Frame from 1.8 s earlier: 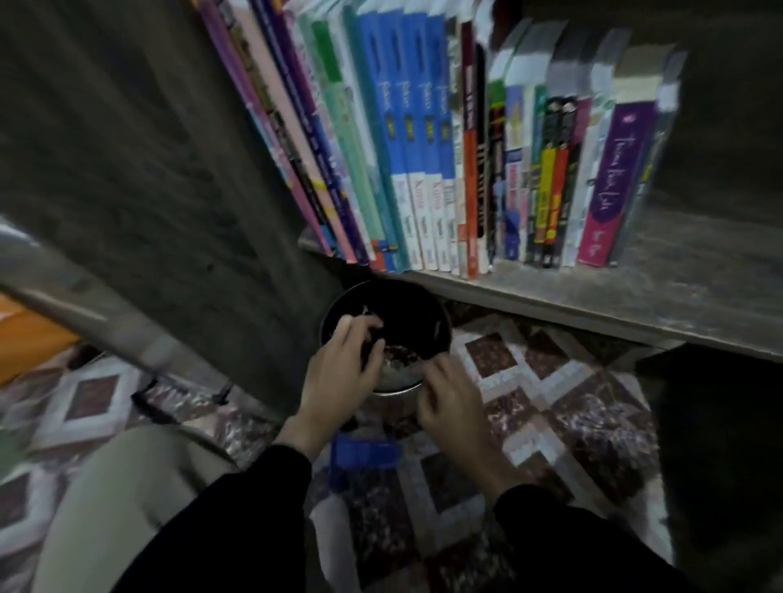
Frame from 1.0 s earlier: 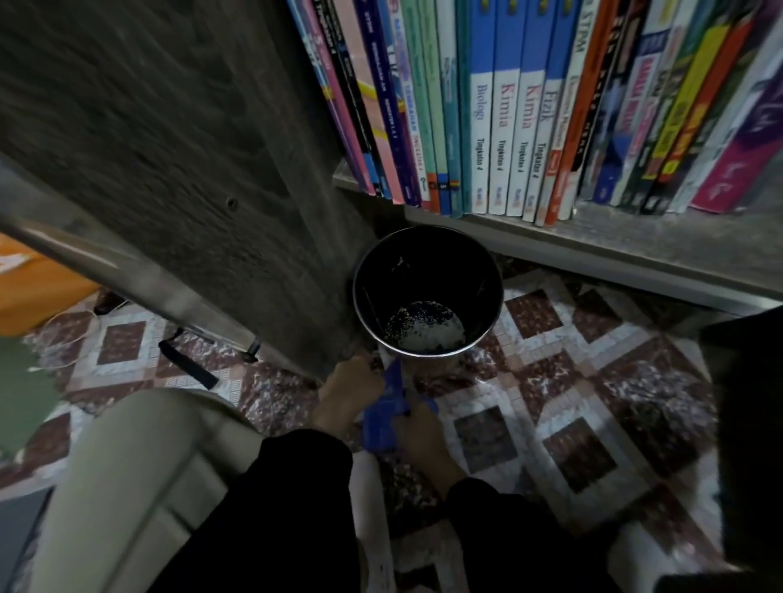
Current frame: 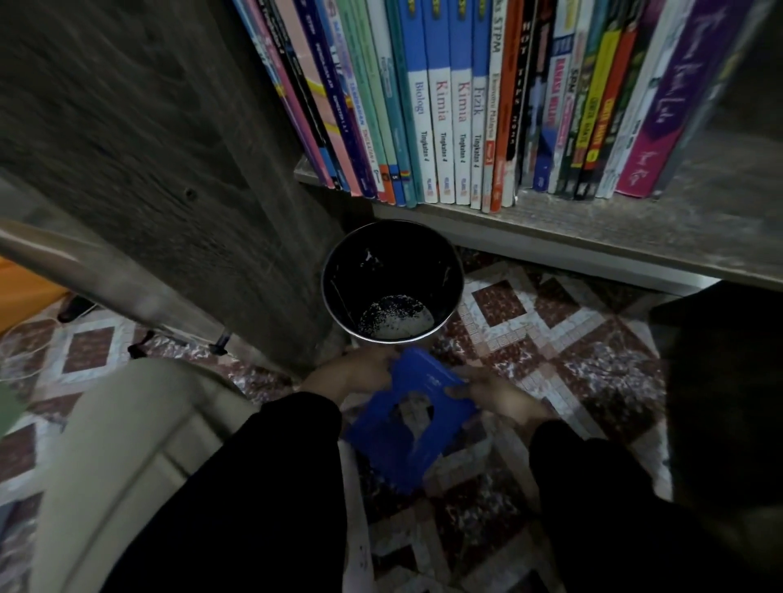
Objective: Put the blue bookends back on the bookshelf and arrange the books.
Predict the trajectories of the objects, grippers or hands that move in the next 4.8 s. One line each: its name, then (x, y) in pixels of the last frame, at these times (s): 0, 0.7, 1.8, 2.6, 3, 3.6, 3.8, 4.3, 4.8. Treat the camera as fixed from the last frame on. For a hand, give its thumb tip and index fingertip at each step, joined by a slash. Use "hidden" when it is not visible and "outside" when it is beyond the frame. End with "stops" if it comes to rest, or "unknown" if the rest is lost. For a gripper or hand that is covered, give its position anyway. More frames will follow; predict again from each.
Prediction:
blue bookend: (410, 418) outside outside outside outside outside stops
row of assorted books: (471, 104) (471, 104) (412, 22) (414, 29) (410, 25) (411, 61) (404, 58) (431, 51) (439, 63)
left hand: (389, 379)/(402, 362) outside outside outside outside (641, 124)/(558, 45) (649, 141)/(553, 61) (544, 66)/(553, 22) (455, 130)/(432, 123)
right hand: (445, 390)/(439, 377) outside outside (732, 123)/(770, 53) (643, 180)/(779, 71) (602, 208)/(688, 162) (603, 182)/(685, 155) (592, 174)/(662, 130) (535, 158)/(604, 142)

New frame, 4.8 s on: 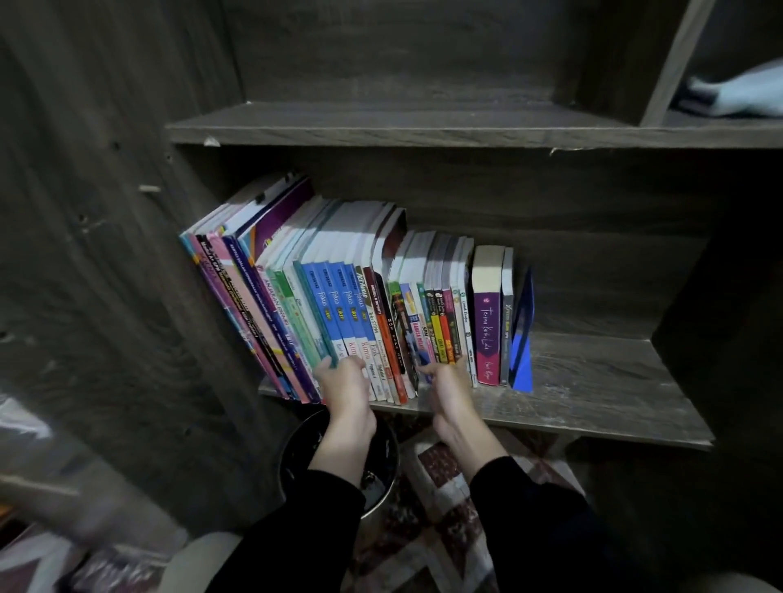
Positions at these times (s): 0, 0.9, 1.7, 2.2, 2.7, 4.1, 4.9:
left hand: (361, 371)/(350, 360) (295, 326)/(229, 299) (406, 310)/(390, 240) (475, 323)/(461, 252) (479, 311)/(465, 265) (457, 384)/(415, 340) (469, 358)/(419, 337)
right hand: (413, 378)/(457, 357) (342, 382)/(406, 365) (454, 354)/(463, 324) (483, 332)/(476, 270) (551, 325)/(551, 317) (466, 395)/(484, 367) (475, 395)/(508, 371)

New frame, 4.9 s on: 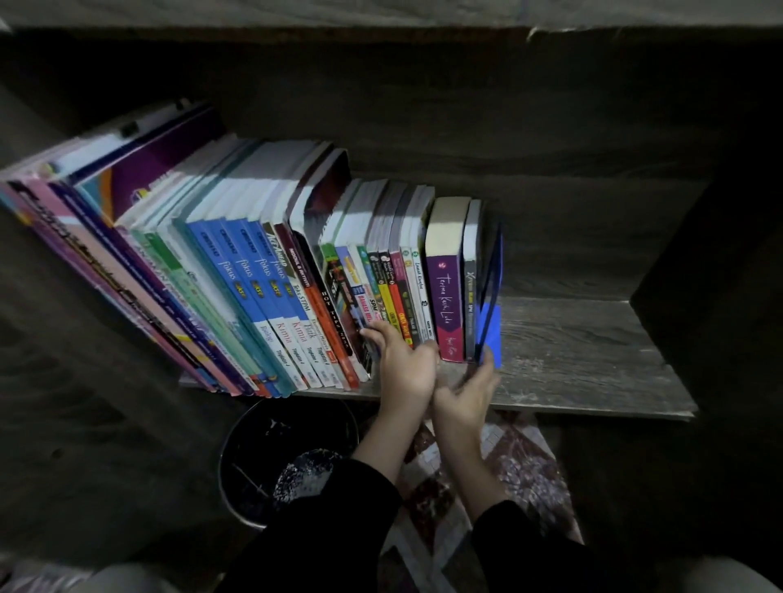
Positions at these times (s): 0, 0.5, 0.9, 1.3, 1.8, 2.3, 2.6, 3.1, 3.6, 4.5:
row of assorted books: (272, 271) (276, 274) (285, 272) (298, 272) (294, 272) (279, 271) (276, 271) (265, 272) (264, 270) (257, 267)
left hand: (429, 334)/(370, 311) (422, 348)/(379, 312) (298, 376)/(214, 337) (299, 379)/(204, 306) (297, 380)/(190, 306) (312, 351)/(268, 293) (391, 329)/(327, 273) (384, 324)/(326, 271) (403, 355)/(358, 329) (425, 340)/(365, 325)
right hand: (437, 377)/(475, 345) (419, 380)/(481, 345) (347, 387)/(352, 361) (344, 383)/(360, 348) (328, 378)/(345, 350) (342, 354)/(361, 337) (410, 355)/(472, 313) (398, 338)/(459, 282) (399, 344)/(464, 284) (481, 277)/(456, 286)

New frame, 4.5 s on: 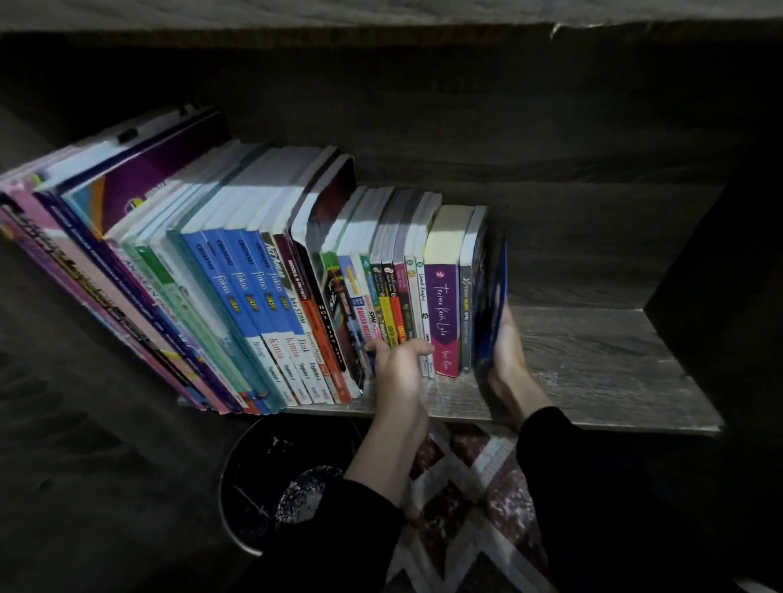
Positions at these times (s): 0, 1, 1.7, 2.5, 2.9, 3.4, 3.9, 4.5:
blue bookend: (495, 308) (489, 303) (470, 304) stops
row of assorted books: (259, 281) (279, 284) (275, 285) (275, 287) (267, 284) (265, 285) (274, 286) (288, 277)
left hand: (435, 355)/(371, 339) (362, 363)/(366, 324) (419, 303)/(417, 220) (271, 312)/(250, 229) (227, 344)/(142, 213) (228, 340)/(132, 203) (242, 395)/(92, 315) (283, 404)/(162, 355)
right hand: (491, 287)/(464, 297) (447, 309)/(498, 263) (425, 292)/(437, 226) (361, 300)/(395, 197) (264, 313)/(259, 202) (234, 298)/(256, 218) (252, 314)/(267, 207) (252, 316)/(264, 206)

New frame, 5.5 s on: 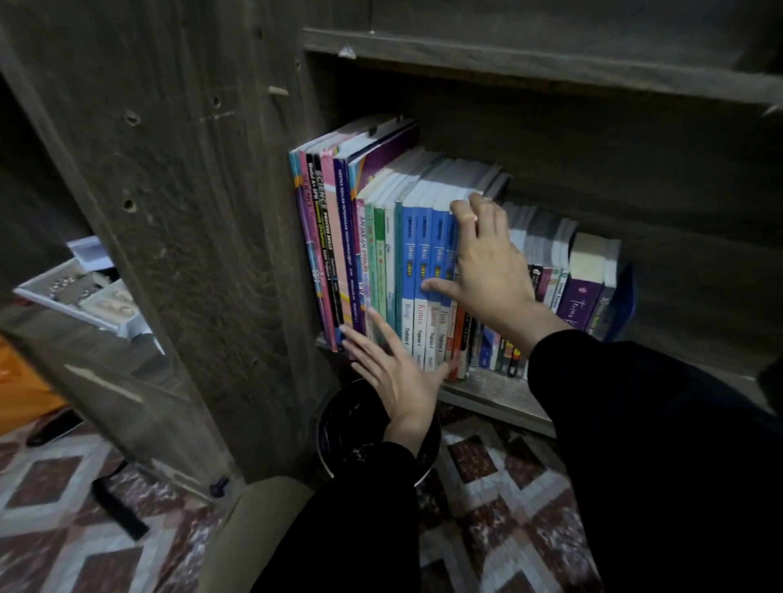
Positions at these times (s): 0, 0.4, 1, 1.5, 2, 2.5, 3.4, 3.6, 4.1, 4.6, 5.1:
blue bookend: (621, 306) (621, 306) (621, 306) (621, 306) (621, 306) (630, 326) (611, 330) (609, 331) (605, 328) (609, 332) (622, 329)
row of assorted books: (447, 259) (448, 257) (466, 260) stops
left hand: (462, 357)/(364, 314) (481, 348)/(377, 311) (492, 332)/(478, 256) (491, 316)/(488, 226) (486, 313)/(488, 228) (484, 314)/(488, 228) (488, 314)/(493, 229) (489, 315)/(493, 228) (487, 314)/(496, 227) (500, 305)/(502, 234) (387, 218)/(325, 160)
right hand: (421, 281)/(454, 200) (427, 283)/(452, 198) (517, 325)/(536, 248) (496, 327)/(535, 256) (519, 395)/(581, 365) (569, 392)/(568, 363) (595, 342)/(573, 340) (594, 340)/(573, 336) (596, 326)/(561, 330) (623, 321)/(600, 319) (418, 240)/(433, 192)

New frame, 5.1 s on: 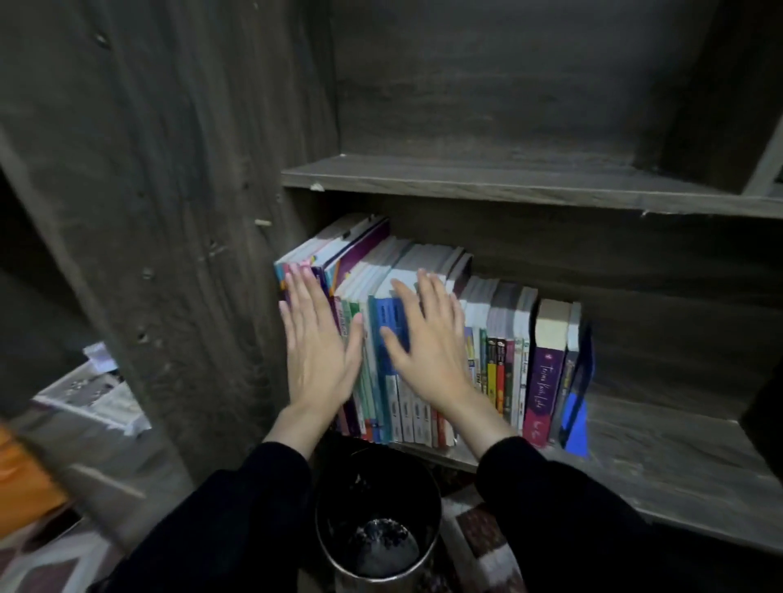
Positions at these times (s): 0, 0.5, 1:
left hand: (358, 312)/(303, 269) (355, 313)/(306, 264) (351, 287)/(317, 261)
right hand: (388, 326)/(398, 283) (383, 345)/(401, 293) (380, 346)/(398, 292)

